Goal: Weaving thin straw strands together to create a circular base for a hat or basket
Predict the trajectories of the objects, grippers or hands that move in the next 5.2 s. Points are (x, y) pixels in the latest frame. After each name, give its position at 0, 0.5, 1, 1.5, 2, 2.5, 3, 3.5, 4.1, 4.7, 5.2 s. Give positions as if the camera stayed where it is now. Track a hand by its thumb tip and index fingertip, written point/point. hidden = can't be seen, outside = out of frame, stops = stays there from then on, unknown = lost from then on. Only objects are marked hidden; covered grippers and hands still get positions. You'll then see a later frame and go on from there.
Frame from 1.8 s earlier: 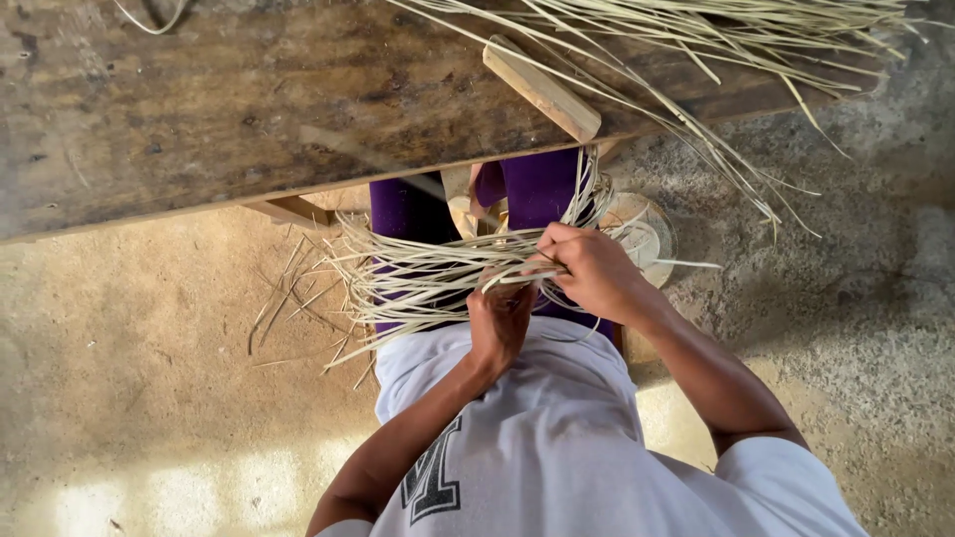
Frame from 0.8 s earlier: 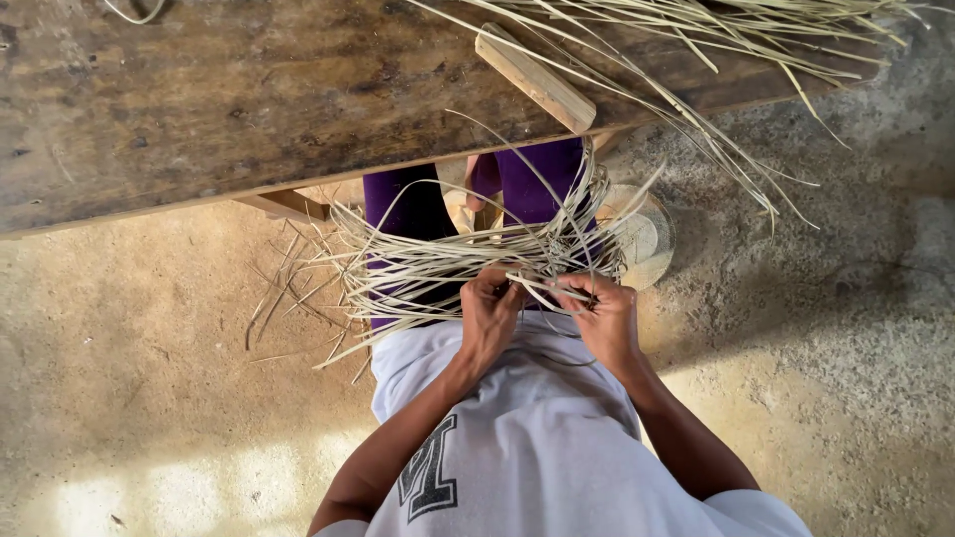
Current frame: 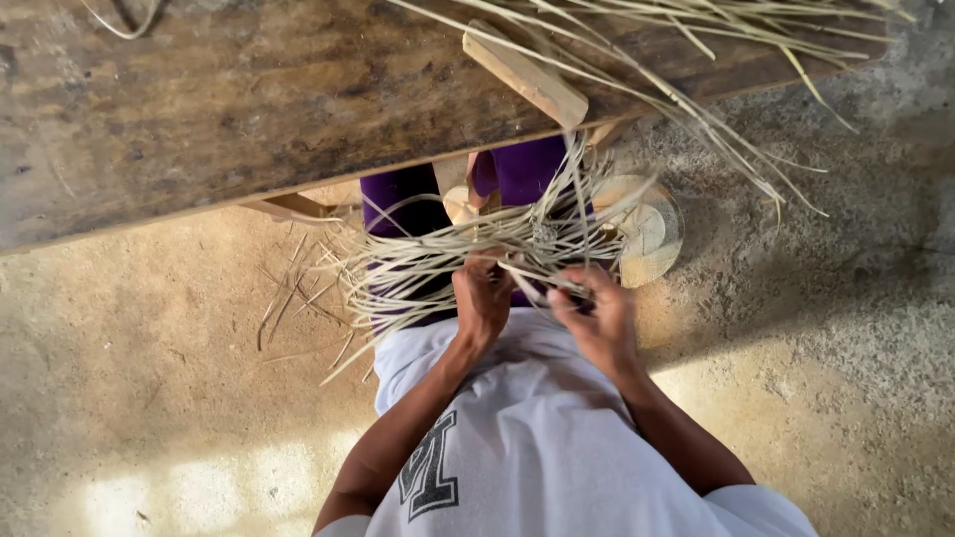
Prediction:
left hand: (522, 255)/(517, 267) (523, 265)/(516, 293) (522, 269)/(521, 285) (530, 264)/(529, 275) (524, 262)/(520, 280) (526, 262)/(521, 279) (524, 264)/(525, 271) (537, 259)/(534, 262) (524, 256)/(525, 278) (522, 258)/(527, 268) (531, 262)/(532, 275)
right hand: (547, 294)/(555, 279) (553, 273)/(554, 274) (549, 278)/(555, 281) (526, 256)/(521, 258) (531, 266)/(539, 260) (510, 264)/(529, 263) (550, 287)/(544, 283) (559, 280)/(546, 284) (559, 289)/(568, 292) (554, 278)/(563, 288) (538, 259)/(549, 269)

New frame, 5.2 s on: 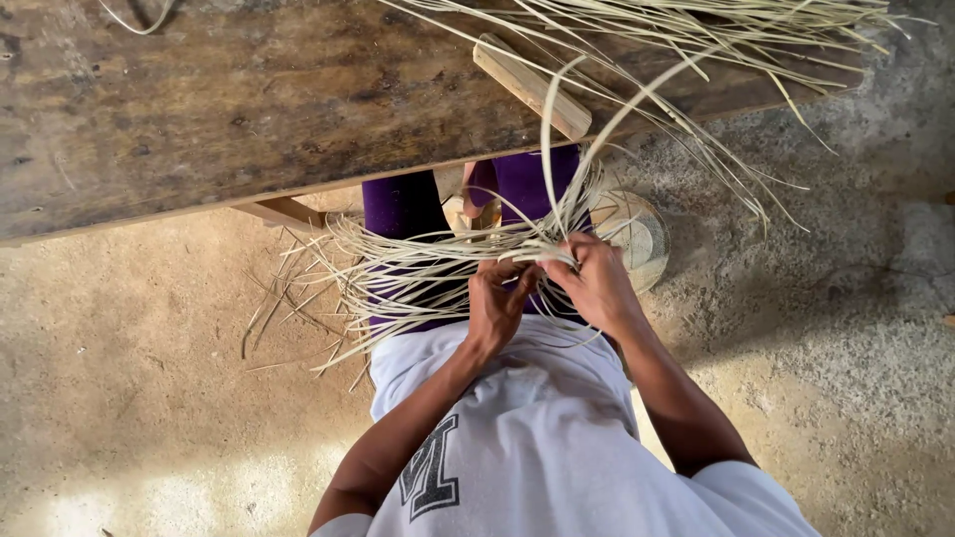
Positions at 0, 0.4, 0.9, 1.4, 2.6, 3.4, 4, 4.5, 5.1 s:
left hand: (537, 268)/(537, 281) (537, 266)/(536, 282) (533, 266)/(530, 274) (535, 272)/(533, 270) (533, 270)/(534, 272) (535, 272)/(523, 297) (541, 257)/(523, 300) (538, 263)/(531, 294) (529, 260)/(532, 270)
right hand: (545, 264)/(555, 275) (534, 266)/(559, 284) (517, 252)/(533, 255) (518, 263)/(524, 261) (527, 268)/(542, 265) (561, 291)/(563, 294) (563, 276)/(576, 291) (564, 282)/(569, 288) (561, 286)/(573, 312)

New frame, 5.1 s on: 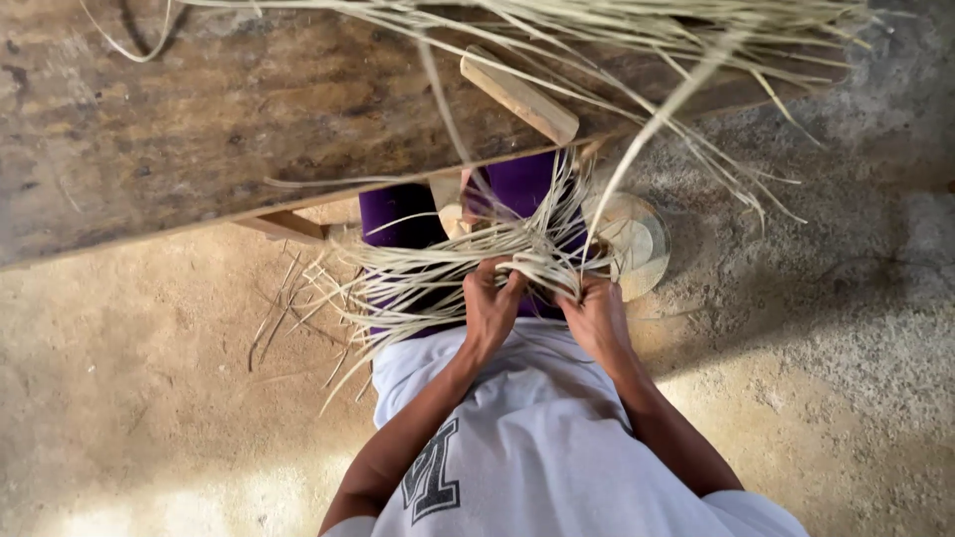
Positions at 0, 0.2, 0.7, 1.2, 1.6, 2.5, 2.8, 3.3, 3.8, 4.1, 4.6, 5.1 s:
partly woven straw base with long loose strands: (492, 254) (494, 261) (488, 260) (488, 257) (494, 268) (512, 265) (512, 266) (512, 266) (512, 271) (501, 276) (508, 272) (497, 268)
left hand: (523, 268)/(527, 278) (522, 275)/(527, 295) (528, 268)/(532, 289) (528, 267)/(511, 310) (526, 265)/(513, 303) (541, 270)/(532, 301) (524, 300)/(525, 284) (521, 278)/(511, 263) (329, 191)/(324, 196) (115, 188)/(133, 209) (413, 288)/(422, 288) (507, 301)/(506, 304)
right hand: (556, 292)/(569, 317) (548, 297)/(571, 317) (528, 259)/(541, 282) (553, 269)/(567, 272) (558, 272)/(551, 271) (557, 293)/(576, 280) (579, 432)/(596, 417) (544, 314)/(548, 311) (597, 337)/(608, 350) (632, 363)/(638, 375) (632, 304)/(629, 301) (516, 273)/(517, 279)

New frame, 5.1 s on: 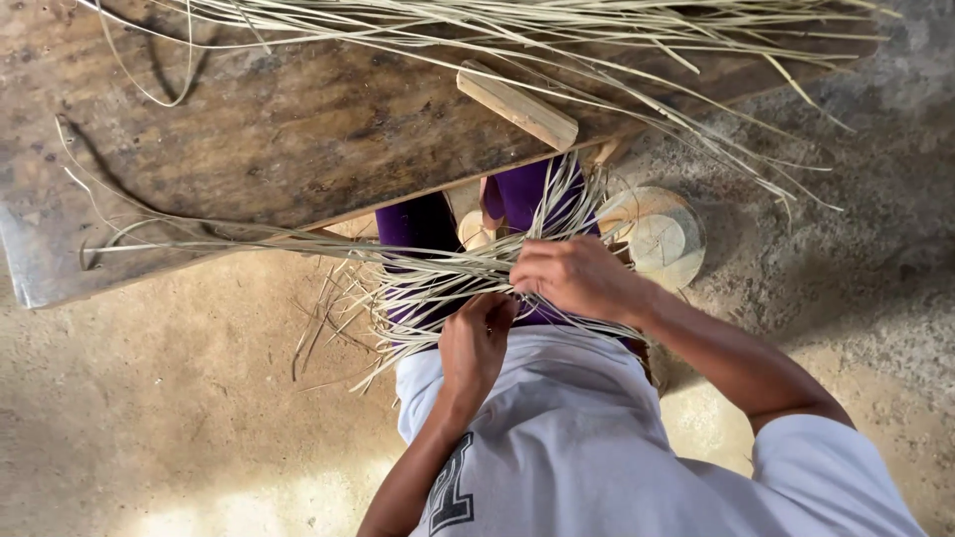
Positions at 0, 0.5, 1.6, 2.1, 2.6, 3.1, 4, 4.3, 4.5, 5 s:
partly woven straw base with long loose strands: (500, 273) (508, 280) (514, 275) (517, 272) (523, 276) (534, 279) (524, 277) (512, 274) (512, 274) (523, 274)
left hand: (512, 305)/(512, 308) (500, 300)/(508, 310) (527, 297)/(522, 309) (526, 293)/(537, 284) (544, 279)/(538, 299) (555, 294)/(559, 321) (550, 292)/(542, 318) (543, 284)/(541, 288) (537, 283)/(537, 289) (541, 280)/(534, 292)
right hand: (517, 278)/(519, 284) (510, 342)/(512, 346) (559, 248)/(554, 252) (558, 250)/(561, 248) (561, 271)/(562, 265) (577, 274)/(582, 263) (600, 272)/(584, 263) (542, 272)/(535, 269) (534, 277)/(538, 278) (530, 346)/(538, 349)

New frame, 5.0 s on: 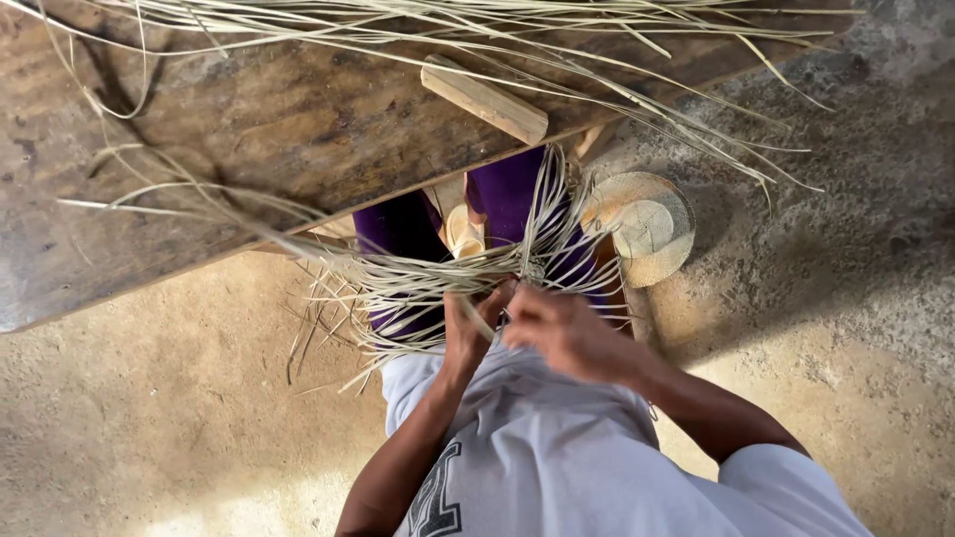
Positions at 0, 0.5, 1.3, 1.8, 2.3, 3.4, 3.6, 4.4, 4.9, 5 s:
partly woven straw base with long loose strands: (497, 273) (510, 271) (502, 272) (481, 283) (460, 283) (460, 270) (459, 272) (454, 273) stops
left hand: (516, 279)/(510, 291) (524, 283)/(518, 289) (511, 275)/(498, 289) (486, 294)/(485, 305) (490, 295)/(497, 303) (471, 286)/(476, 283) (472, 283)/(475, 282) (417, 341)/(424, 317) (327, 403)/(309, 389) (397, 342)/(386, 305)
right hand: (507, 347)/(515, 349) (436, 406)/(458, 416) (412, 358)/(427, 364) (425, 383)/(430, 386) (518, 299)/(515, 297) (512, 300)/(508, 307) (535, 310)/(531, 315) (500, 289)/(507, 294) stops

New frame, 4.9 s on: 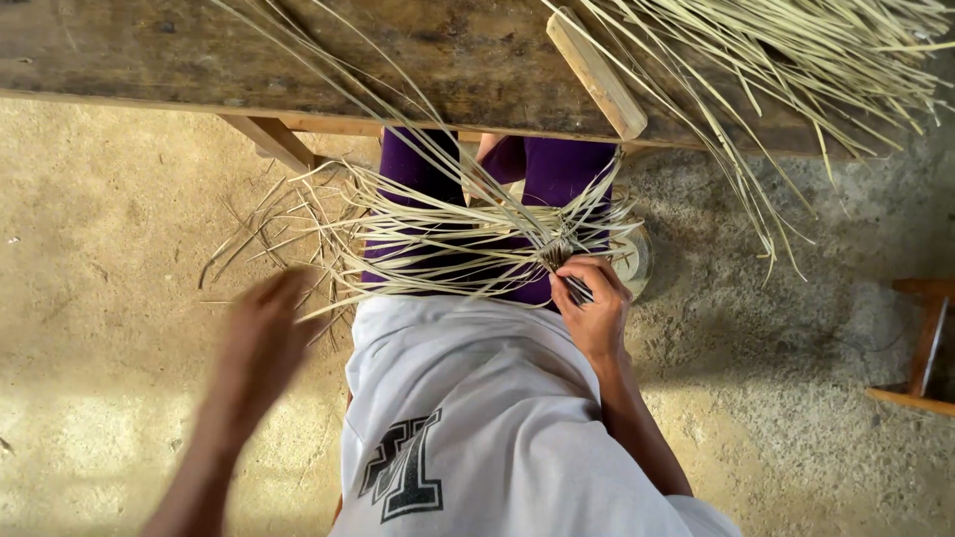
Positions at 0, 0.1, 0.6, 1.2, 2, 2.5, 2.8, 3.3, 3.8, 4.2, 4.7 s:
partly woven straw base with long loose strands: (510, 248) (509, 244) (514, 235) (510, 231) (522, 232) (524, 234) (525, 235) (521, 230) (506, 238) (510, 232) (511, 231)
left hand: (326, 324)/(312, 302) (440, 286)/(441, 244) (539, 255)/(543, 243) (543, 246)/(551, 231) (562, 233)/(575, 233) (557, 235)/(575, 240) (566, 247)/(573, 243) (576, 262)/(571, 262) (562, 286)/(555, 298) (541, 249)/(560, 250) (589, 260)/(588, 244)
right hand: (556, 271)/(559, 273) (559, 270)/(559, 271) (577, 260)/(574, 258) (582, 256)/(570, 260) (576, 251)/(582, 250) (575, 256)/(580, 256) (580, 256)/(584, 258) (612, 247)/(618, 252) (606, 244)/(612, 250) (592, 256)/(594, 264) (623, 257)/(618, 266)

